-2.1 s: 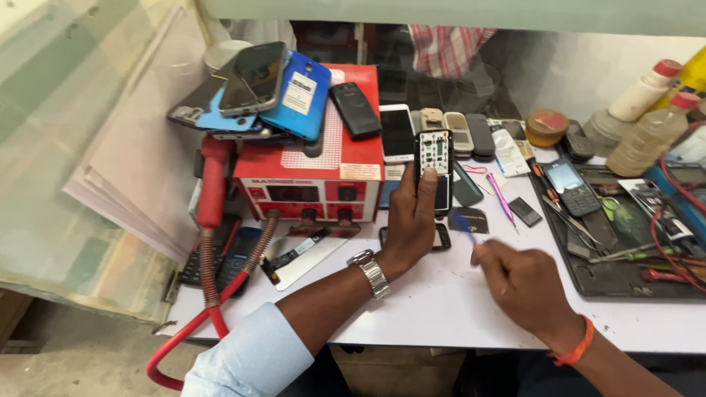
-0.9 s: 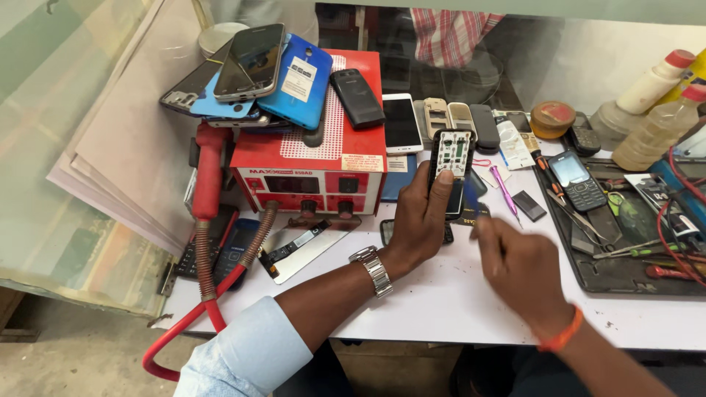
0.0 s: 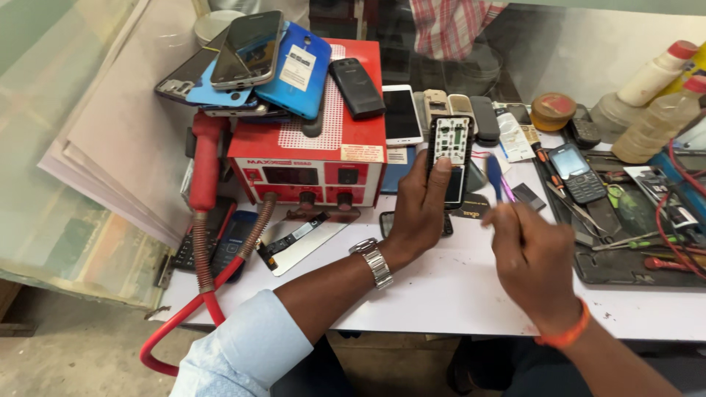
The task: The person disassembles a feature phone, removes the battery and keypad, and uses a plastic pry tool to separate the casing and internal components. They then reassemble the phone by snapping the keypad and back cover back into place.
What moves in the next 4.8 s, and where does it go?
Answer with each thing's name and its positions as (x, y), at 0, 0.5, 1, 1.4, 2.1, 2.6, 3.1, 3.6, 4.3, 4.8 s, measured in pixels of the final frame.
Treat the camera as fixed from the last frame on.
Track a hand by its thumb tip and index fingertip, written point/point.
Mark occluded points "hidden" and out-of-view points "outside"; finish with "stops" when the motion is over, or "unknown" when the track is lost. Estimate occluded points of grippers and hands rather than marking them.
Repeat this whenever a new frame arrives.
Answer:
feature phone body with white keypad board: (449, 160) (445, 158) (442, 156) (444, 154) (437, 168) (436, 175) (422, 170) (417, 166) (434, 168) (449, 168)
blue plastic brush tool: (502, 206) (483, 247) (476, 233) (504, 186) (463, 157) (464, 163) (461, 168) (452, 146) (478, 152) (508, 143)
left hand: (444, 159)/(453, 168) (439, 158)/(452, 156) (438, 155)/(449, 167) (439, 152)/(447, 159) (434, 165)/(440, 175) (432, 172)/(436, 179) (420, 168)/(423, 175) (413, 163)/(418, 169) (433, 165)/(431, 177) (461, 191)/(442, 185)
right hand: (503, 208)/(487, 224) (482, 244)/(473, 256) (476, 232)/(474, 250) (501, 183)/(509, 197) (453, 153)/(456, 147) (453, 156)/(456, 146) (443, 158)/(450, 158) (451, 150)/(457, 150) (473, 143)/(483, 160) (463, 143)/(468, 137)

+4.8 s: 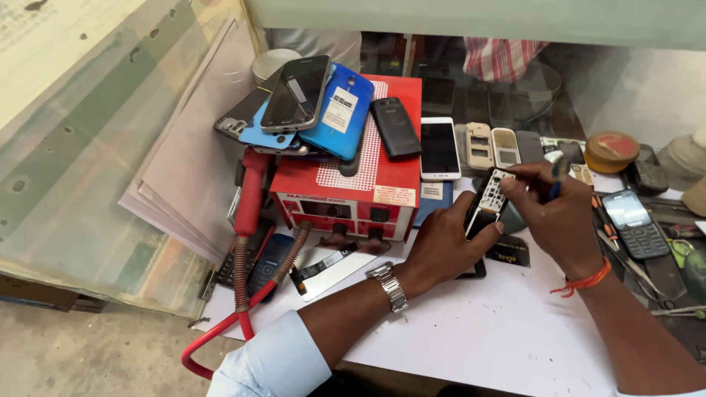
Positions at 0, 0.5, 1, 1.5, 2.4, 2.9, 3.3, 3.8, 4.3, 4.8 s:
feature phone body with white keypad board: (488, 205) (481, 190) (486, 210) (490, 226) (466, 227) (472, 234) (473, 232) (468, 227) stops
blue plastic brush tool: (555, 185) (564, 189) (541, 195) (529, 186) (520, 192) (508, 202) (514, 200) (512, 199) (509, 195) (517, 192)
left hand: (498, 230)/(479, 221) (473, 189)/(471, 197) (486, 204)/(484, 211) (494, 215)/(481, 219) (479, 197)/(485, 198) (490, 215)/(486, 213) (488, 213)/(486, 210) (483, 206)/(483, 204) stops
right hand: (504, 181)/(511, 174) (515, 184)/(523, 194) (520, 180)/(511, 173) (503, 182)/(512, 185) (499, 184)/(512, 191) (484, 198)/(505, 199) (491, 194)/(514, 197) (493, 191)/(516, 196) (488, 186)/(510, 194) (491, 183)/(512, 189)

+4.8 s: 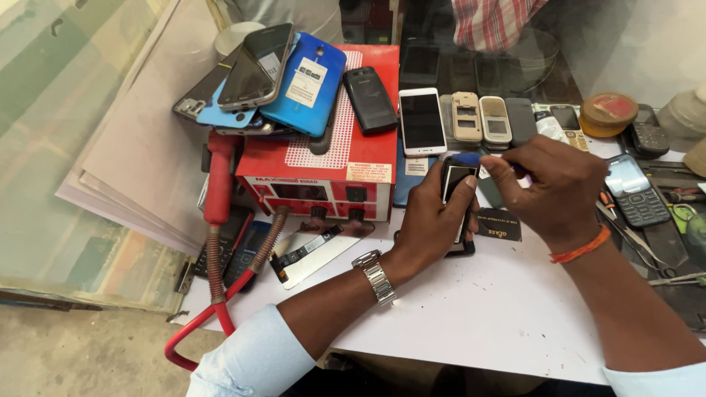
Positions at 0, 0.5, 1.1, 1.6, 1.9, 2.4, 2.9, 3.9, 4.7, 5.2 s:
feature phone body with white keypad board: (459, 200) (457, 201) (452, 200) (450, 204) (451, 204) (457, 204) (452, 203) (453, 147) (447, 149) (447, 145)
blue plastic brush tool: (506, 163) (507, 161) (506, 166) (495, 172) (495, 171) (535, 164) (521, 160) (543, 126) (498, 174) (487, 188)
left hand: (474, 181)/(474, 175) (474, 180)/(472, 176) (468, 179)/(467, 181) (468, 180)/(467, 180) (469, 180)/(468, 181) (475, 184)/(474, 186) (466, 178)/(470, 177) (442, 114)/(477, 118) (437, 119)/(462, 126) (435, 118)/(462, 124)
right hand: (479, 155)/(501, 160) (477, 155)/(502, 164) (476, 159)/(499, 166) (473, 163)/(499, 169) (470, 162)/(496, 166) (514, 151)/(518, 177) (504, 148)/(512, 170) (545, 132)/(540, 104) (478, 158)/(475, 155) (470, 184)/(477, 182)

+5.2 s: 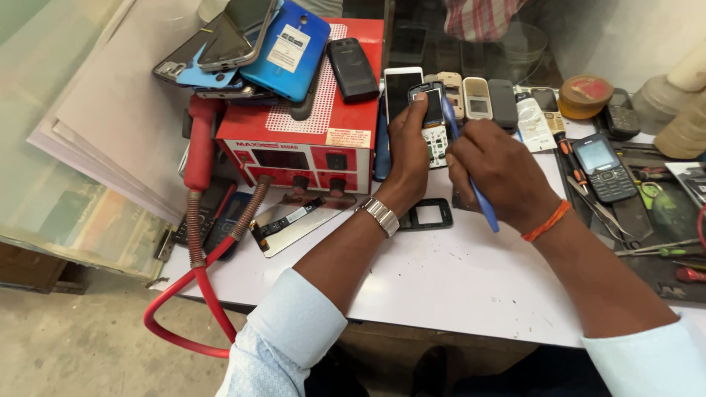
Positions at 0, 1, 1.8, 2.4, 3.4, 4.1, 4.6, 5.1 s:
feature phone body with white keypad board: (430, 125) (424, 120) (432, 133) (427, 136) (441, 140) (467, 173) (456, 163) (446, 154)
blue plastic brush tool: (467, 163) (494, 190) (457, 198) (469, 225) (470, 199) (499, 188) (509, 169) (517, 154)
left hand: (419, 97)/(446, 104) (394, 90)/(428, 72) (400, 93)/(448, 90) (393, 95)/(438, 90) (401, 102)/(460, 101) (452, 116)/(484, 134) (460, 119)/(461, 128) (428, 104)/(448, 99)
right hand: (450, 160)/(457, 158) (462, 158)/(470, 171) (432, 188)/(446, 189) (445, 211)/(455, 214) (439, 183)/(454, 191) (477, 153)/(483, 167) unknown

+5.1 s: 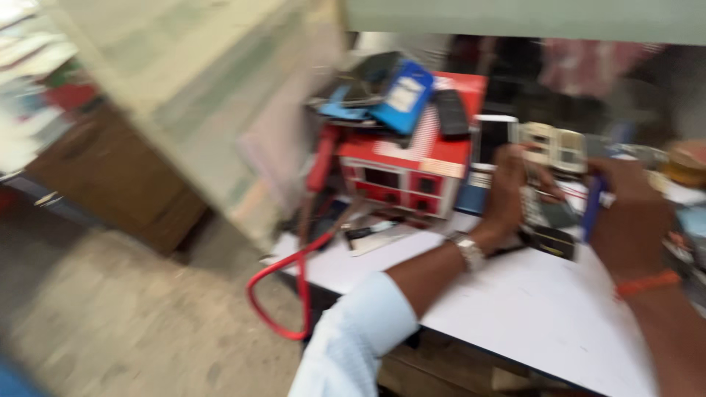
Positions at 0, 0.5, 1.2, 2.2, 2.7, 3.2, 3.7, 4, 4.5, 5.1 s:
feature phone body with white keypad board: (527, 198) (512, 185) (516, 182) (517, 179) (514, 177) (519, 188) (530, 205) (535, 213) stops
blue plastic brush tool: (596, 198) (578, 207) (585, 229) (580, 253) stops
black phone front cover with keypad: (497, 245) (497, 245) (497, 245) (497, 245) (507, 244) (580, 201) (570, 212) (574, 221) (547, 214) (542, 215)
left hand: (515, 149)/(537, 148) (495, 144)/(522, 145) (490, 136)/(539, 141) (482, 136)/(531, 139) (479, 135)/(529, 138) (499, 140)/(533, 166) (512, 150)/(543, 185) (534, 156)/(555, 200) (540, 159)/(570, 203) (533, 154)/(571, 201)
right hand: (597, 181)/(585, 170) (580, 207)/(565, 194) (597, 199)/(586, 183) (504, 260)/(517, 221) (520, 240)/(521, 221) (588, 176)/(593, 177) (569, 178)/(571, 182) (582, 173)/(575, 194) (550, 191)/(557, 178) (547, 194)/(552, 180)

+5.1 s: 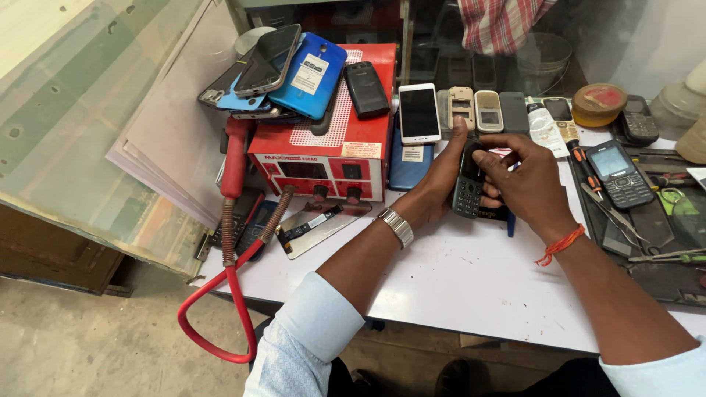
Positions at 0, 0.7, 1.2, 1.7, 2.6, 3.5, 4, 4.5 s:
feature phone body with white keypad board: (467, 180) (467, 165) (449, 148) (451, 150) (459, 148) (477, 171) (478, 174) (449, 147)
black phone front cover with keypad: (471, 181) (469, 166) (450, 148) (452, 150) (461, 149) (478, 172) (480, 175) (450, 147)
left hand: (458, 119)/(500, 160) (477, 128)/(489, 137) (442, 111)/(451, 115) (444, 112)/(454, 119) (428, 108)/(464, 121) (477, 131)/(486, 136) (478, 133)/(490, 140) (426, 113)/(440, 114)
right hand: (477, 157)/(480, 143) (494, 142)/(488, 135) (454, 183)/(475, 135) (451, 183)/(462, 150) (468, 165)/(467, 162) (483, 149)/(480, 142) (486, 149)/(483, 146) (472, 157)/(470, 152)

